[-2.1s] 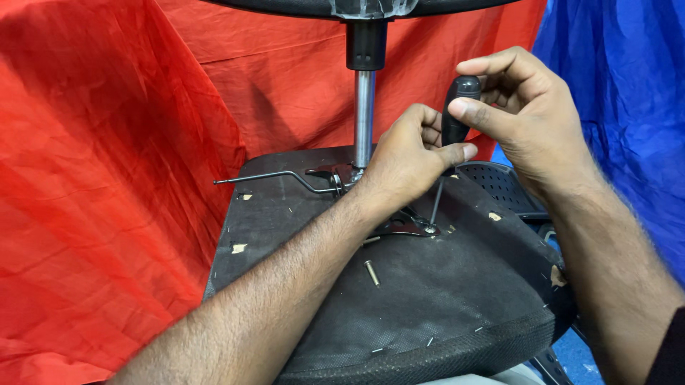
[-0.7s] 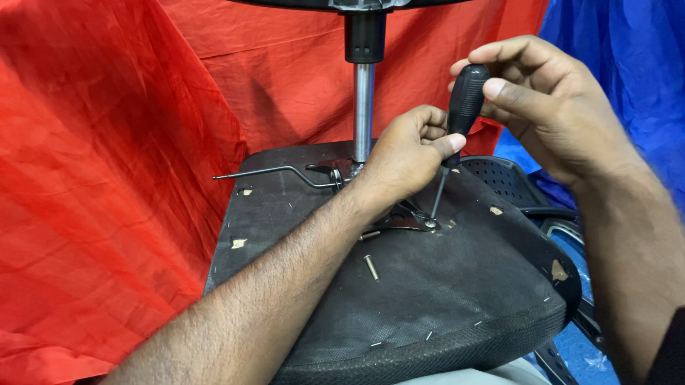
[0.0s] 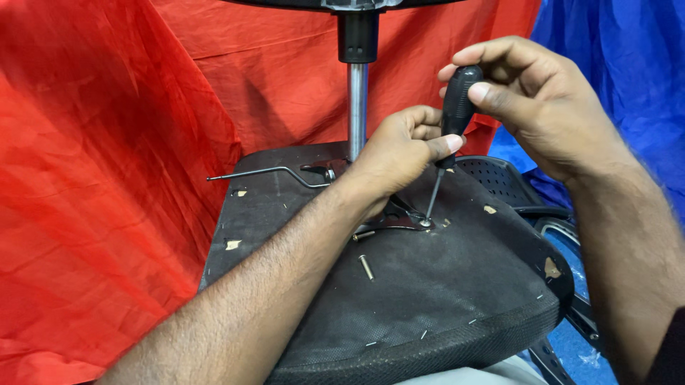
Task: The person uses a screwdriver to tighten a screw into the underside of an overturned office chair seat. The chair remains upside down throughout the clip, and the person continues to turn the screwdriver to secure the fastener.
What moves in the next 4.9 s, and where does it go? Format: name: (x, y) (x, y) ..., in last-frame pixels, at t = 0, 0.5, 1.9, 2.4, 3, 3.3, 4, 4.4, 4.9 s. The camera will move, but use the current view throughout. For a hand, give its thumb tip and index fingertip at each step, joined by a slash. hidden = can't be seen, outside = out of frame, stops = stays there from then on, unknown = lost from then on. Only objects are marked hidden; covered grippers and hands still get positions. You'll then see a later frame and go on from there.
left hand: (461, 139)/(459, 127) (454, 145)/(451, 134) (455, 146)/(439, 130) (457, 151)/(444, 141) (456, 145)/(442, 133) (463, 146)/(439, 125) (467, 147)/(446, 129) (454, 141)/(448, 133) (455, 138)/(457, 130)
right hand: (476, 97)/(463, 64) (475, 82)/(464, 57) (457, 103)/(456, 70) (455, 98)/(462, 62) (465, 91)/(464, 63) (454, 100)/(466, 64) (450, 97)/(471, 65) (467, 91)/(468, 63) (481, 92)/(475, 66)

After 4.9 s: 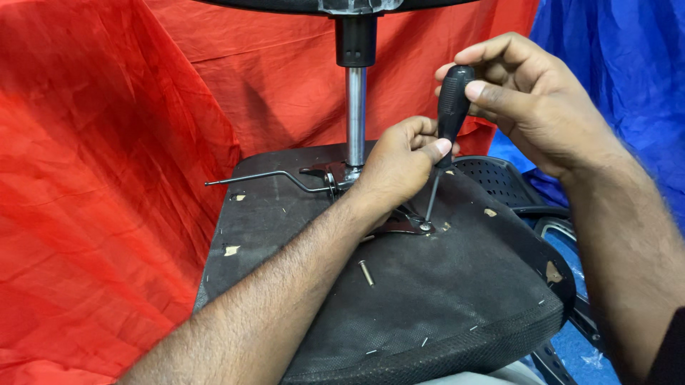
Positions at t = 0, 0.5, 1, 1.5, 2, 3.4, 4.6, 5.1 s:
left hand: (452, 139)/(454, 132) (458, 135)/(450, 129) (463, 138)/(442, 124) (456, 134)/(446, 124) (444, 133)/(449, 128) (462, 141)/(443, 128) (460, 136)/(440, 124) (447, 133)/(447, 123)
right hand: (478, 93)/(471, 67) (462, 80)/(465, 55) (444, 99)/(463, 57) (458, 97)/(468, 58) (468, 95)/(467, 62) (447, 99)/(460, 62) (452, 96)/(461, 63) (458, 92)/(451, 59)

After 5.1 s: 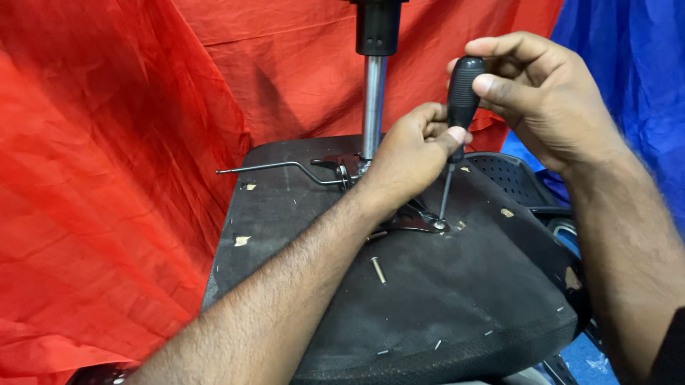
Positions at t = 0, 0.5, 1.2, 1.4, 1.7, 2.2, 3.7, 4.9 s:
black-handled screwdriver: (458, 125) (457, 133) (460, 132) (461, 135) (456, 140) (459, 142) (463, 137) (477, 136)
left hand: (466, 129)/(466, 119) (477, 144)/(460, 135) (466, 141)/(470, 134) (476, 145)/(445, 137) (465, 147)/(459, 135) (473, 144)/(456, 130) (472, 141)/(462, 130) (483, 155)/(467, 143)
right hand: (481, 87)/(475, 51) (484, 89)/(472, 62) (478, 96)/(471, 61) (456, 99)/(469, 62) (479, 99)/(461, 70) (476, 95)/(463, 70) (484, 104)/(470, 63) (492, 83)/(500, 56)

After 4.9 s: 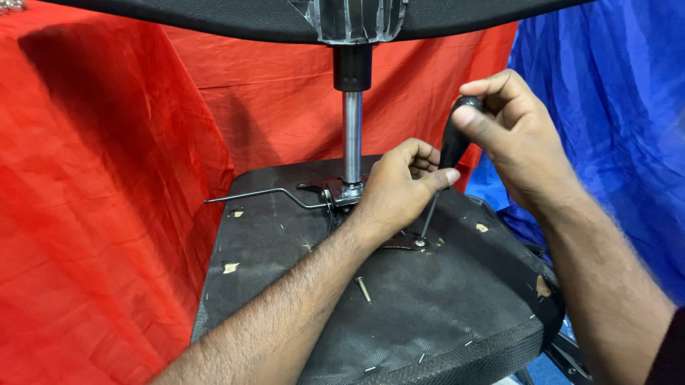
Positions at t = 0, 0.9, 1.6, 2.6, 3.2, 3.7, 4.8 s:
black-handled screwdriver: (448, 158) (431, 155) (433, 160) (443, 161) stops
left hand: (455, 175)/(440, 165) (354, 111)/(335, 123) (367, 124)/(373, 159) (369, 125)/(376, 157) (452, 180)/(440, 162) (441, 178)/(439, 160) (444, 174)/(454, 170)
right hand: (458, 112)/(464, 89) (443, 115)/(442, 90) (457, 106)/(437, 94) (457, 124)/(461, 92) (430, 136)/(464, 100) (459, 134)/(460, 102) (466, 123)/(454, 96)

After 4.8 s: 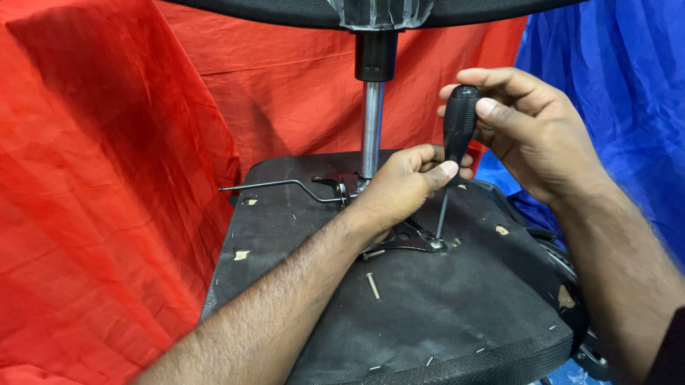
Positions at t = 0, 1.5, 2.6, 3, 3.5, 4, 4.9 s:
left hand: (459, 166)/(468, 162) (466, 146)/(456, 127) (462, 134)/(445, 111) (461, 140)/(443, 108) (466, 144)/(443, 119) (466, 148)/(453, 135) (479, 144)/(455, 125)
right hand: (485, 111)/(472, 83) (479, 97)/(473, 71) (480, 109)/(471, 69) (484, 111)/(468, 76) (483, 109)/(469, 76) (475, 103)/(468, 81) (462, 117)/(480, 88)

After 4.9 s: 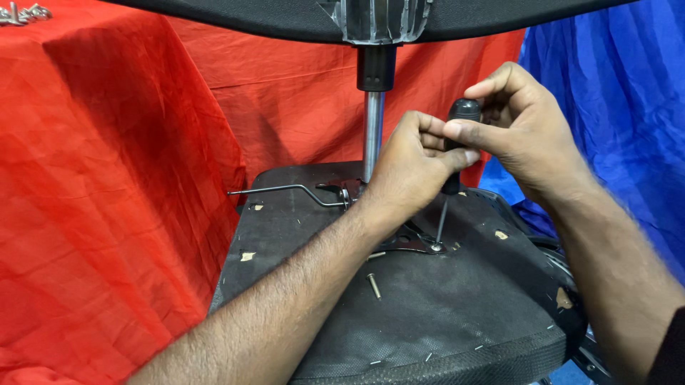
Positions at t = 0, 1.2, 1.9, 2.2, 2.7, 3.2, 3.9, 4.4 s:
left hand: (472, 150)/(450, 132) (461, 147)/(447, 137) (448, 147)/(455, 141) (475, 150)/(452, 131) (472, 147)/(452, 130) (470, 148)/(454, 135) (466, 155)/(454, 144) (471, 149)/(460, 135)
right hand: (455, 125)/(471, 97) (452, 114)/(456, 93) (474, 117)/(461, 93) (452, 125)/(460, 92) (463, 119)/(460, 91) (469, 118)/(468, 92) (453, 125)/(465, 96) (456, 126)/(472, 97)

